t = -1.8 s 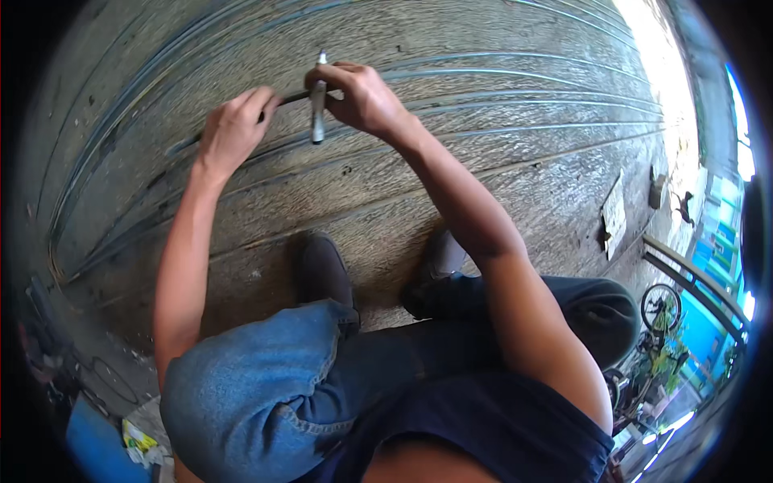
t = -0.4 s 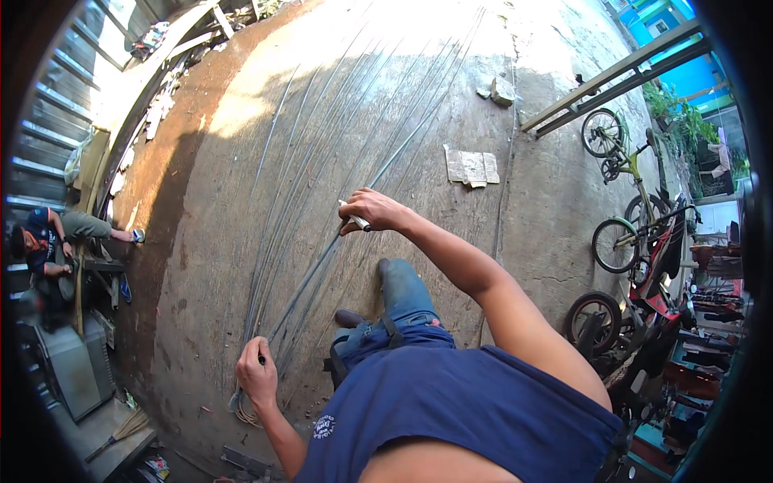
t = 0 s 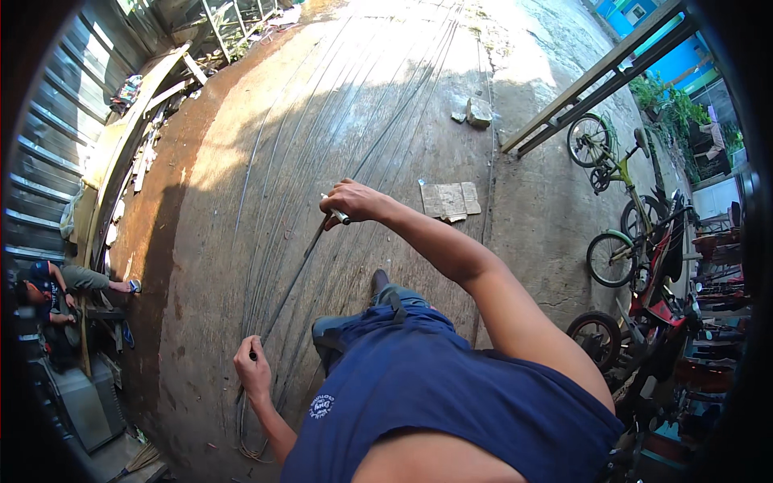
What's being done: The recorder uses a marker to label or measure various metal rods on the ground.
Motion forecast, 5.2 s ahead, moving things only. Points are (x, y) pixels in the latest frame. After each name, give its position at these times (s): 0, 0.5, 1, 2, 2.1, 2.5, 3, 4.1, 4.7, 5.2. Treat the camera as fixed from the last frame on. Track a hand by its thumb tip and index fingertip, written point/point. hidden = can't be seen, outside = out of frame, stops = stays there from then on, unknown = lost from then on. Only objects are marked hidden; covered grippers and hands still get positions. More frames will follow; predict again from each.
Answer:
white marker pen: (337, 214) (373, 118) (434, 53) outside outside outside outside outside outside (460, 2)
short steel rod: (333, 211) (375, 109) (429, 52) outside outside outside outside outside outside (458, 8)
black marker cap: (252, 355) (279, 223) (347, 74) outside outside outside outside outside outside (454, 11)
left hand: (252, 338)/(254, 337) (286, 205)/(288, 222) (355, 65)/(351, 76) outside/(425, 3) outside outside outside outside outside (452, 11)/(453, 13)
right hand: (327, 232)/(334, 212) (366, 126)/(369, 116) (427, 57)/(433, 55) outside outside outside outside outside outside (460, 2)/(457, 2)

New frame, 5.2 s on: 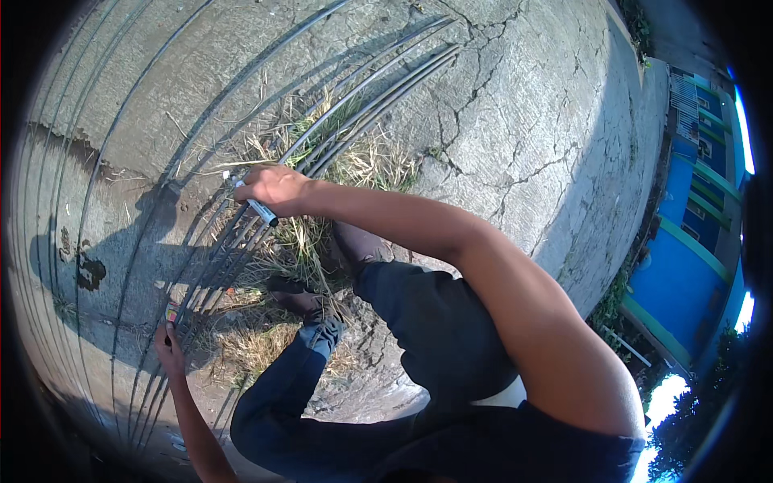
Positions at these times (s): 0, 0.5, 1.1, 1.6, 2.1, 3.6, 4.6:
white marker pen: (255, 204) (364, 68) (404, 49) (388, 57) stops
short steel rod: (257, 197) (281, 142) (295, 129) (305, 119) stops
black marker cap: (168, 341) (184, 296) (132, 264) (268, 158) (278, 150) stops
left hand: (166, 325)/(172, 329) (184, 293)/(181, 293) (135, 252)/(131, 252) (280, 150)/(271, 136) stops
right hand: (259, 198)/(236, 198) (361, 76)/(352, 55) (401, 54)/(399, 36) (390, 50)/(377, 42) stops

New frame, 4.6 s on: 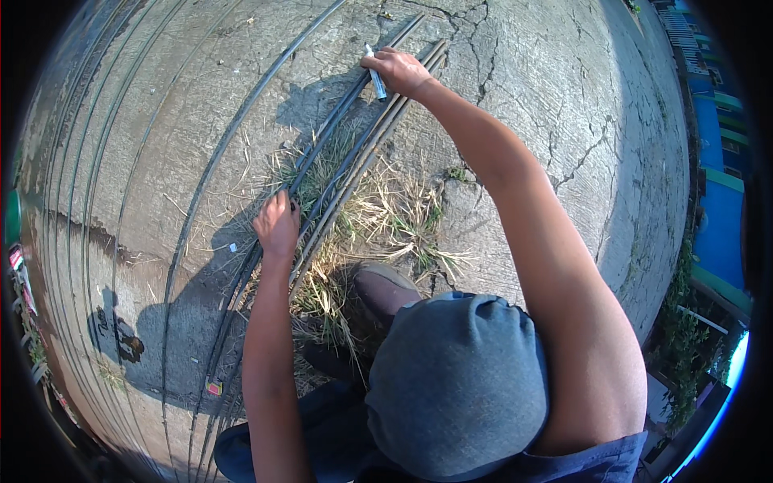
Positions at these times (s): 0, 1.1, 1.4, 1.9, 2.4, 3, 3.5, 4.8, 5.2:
white marker pen: (376, 76) (338, 105) (262, 234) (243, 279) (244, 267) (131, 292) (184, 363) (190, 354) (189, 352)
short steel rod: (304, 168) (278, 206) (253, 261) (241, 279) (241, 275) (233, 291) stops
black marker cap: (292, 206) hidden hidden (255, 364) (221, 372) (190, 377) (189, 366) stops
left hand: (293, 206)/(283, 194) (281, 226)/(260, 207) (252, 288)/(237, 285) (253, 363)/(249, 360) (173, 430)/(167, 423) (184, 373)/(177, 372) (185, 366)/(174, 366) stops
right hand: (381, 70)/(362, 63) (343, 100)/(322, 91) (268, 232)/(242, 233) (250, 276)/(232, 286) (248, 275)/(238, 274) (136, 302)/(133, 295) (191, 377)/(189, 372) (199, 365)/(201, 359) (197, 364)/(200, 358)

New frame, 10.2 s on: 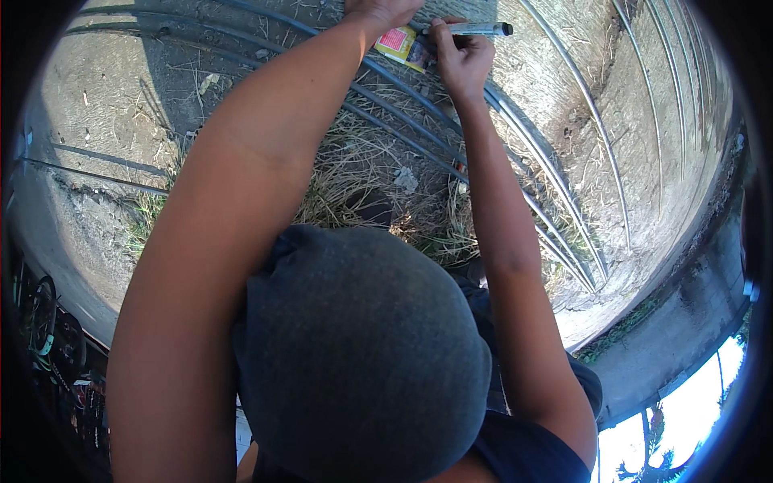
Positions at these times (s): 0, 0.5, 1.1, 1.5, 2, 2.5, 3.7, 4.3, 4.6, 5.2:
white marker pen: (471, 29) (477, 30) (476, 27) (475, 27) (473, 26) (499, 55) (469, 106) (407, 51) (334, 5) (465, 100)
short steel rod: (529, 142) (529, 142) (529, 142) (529, 142) (529, 142) (529, 142) (528, 154) (496, 107) (429, 58) (452, 64)
black marker cap: hidden hidden hidden hidden hidden hidden (298, 33) (285, 30) (279, 30) (291, 29)
left hand: outside outside outside outside outside outside (300, 17)/(300, 10) (293, 13)/outside (288, 16)/outside (295, 13)/outside
right hand: (435, 23)/(435, 25) (439, 21)/(438, 23) (439, 21)/(438, 23) (439, 21)/(437, 23) (437, 24)/(438, 27) (474, 33)/(473, 25) (475, 100)/(479, 79) (414, 48)/(404, 24) (341, 5)/outside (479, 96)/(474, 74)

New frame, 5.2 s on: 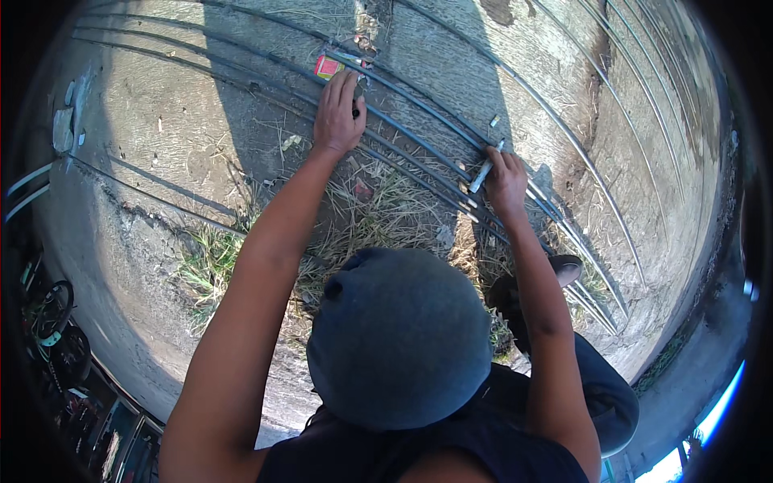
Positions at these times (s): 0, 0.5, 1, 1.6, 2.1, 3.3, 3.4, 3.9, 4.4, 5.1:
white marker pen: (484, 170) (425, 109) (479, 175) (409, 105) (456, 154) (436, 108) (483, 151) (502, 202) (465, 134) (459, 156)
short steel rod: (473, 141) (437, 110) (423, 108) (363, 79) (365, 78) (347, 71) (346, 73) (343, 72) (341, 73) (322, 64)
black marker cap: (356, 111) (353, 111) (350, 112) (352, 114) (345, 111) (346, 110) (343, 110) (348, 111) (346, 110) (301, 66)
left hand: (359, 99)/(354, 71) (362, 96)/(340, 66) (358, 95)/(346, 68) (363, 98)/(345, 67) (353, 95)/(349, 70) (354, 95)/(345, 67) (350, 95)/(344, 69) (353, 97)/(349, 70) (353, 96)/(349, 70) (306, 59)/(288, 42)
right hand: (494, 166)/(490, 148) (428, 111)/(422, 94) (484, 171)/(486, 155) (417, 103)/(412, 87) (464, 153)/(461, 135) (439, 108)/(443, 88) (481, 147)/(488, 126) (507, 193)/(509, 179) (469, 135)/(477, 118) (466, 158)/(467, 138)

